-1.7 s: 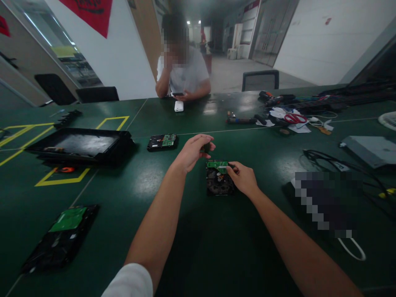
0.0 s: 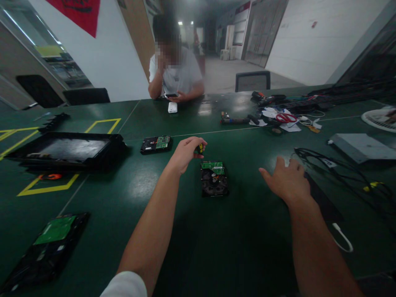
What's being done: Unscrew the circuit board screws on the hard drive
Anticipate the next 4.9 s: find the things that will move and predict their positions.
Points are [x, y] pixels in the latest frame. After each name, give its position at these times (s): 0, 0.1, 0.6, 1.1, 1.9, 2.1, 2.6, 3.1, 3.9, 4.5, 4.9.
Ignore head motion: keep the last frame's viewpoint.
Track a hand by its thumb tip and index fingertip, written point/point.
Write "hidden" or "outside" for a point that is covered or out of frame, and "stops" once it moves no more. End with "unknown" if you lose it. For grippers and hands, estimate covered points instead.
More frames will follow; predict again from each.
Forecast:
right hand: [259, 166]/[275, 159] [256, 163]/[269, 154] [231, 169]/[226, 164] [228, 175]/[221, 171] stops

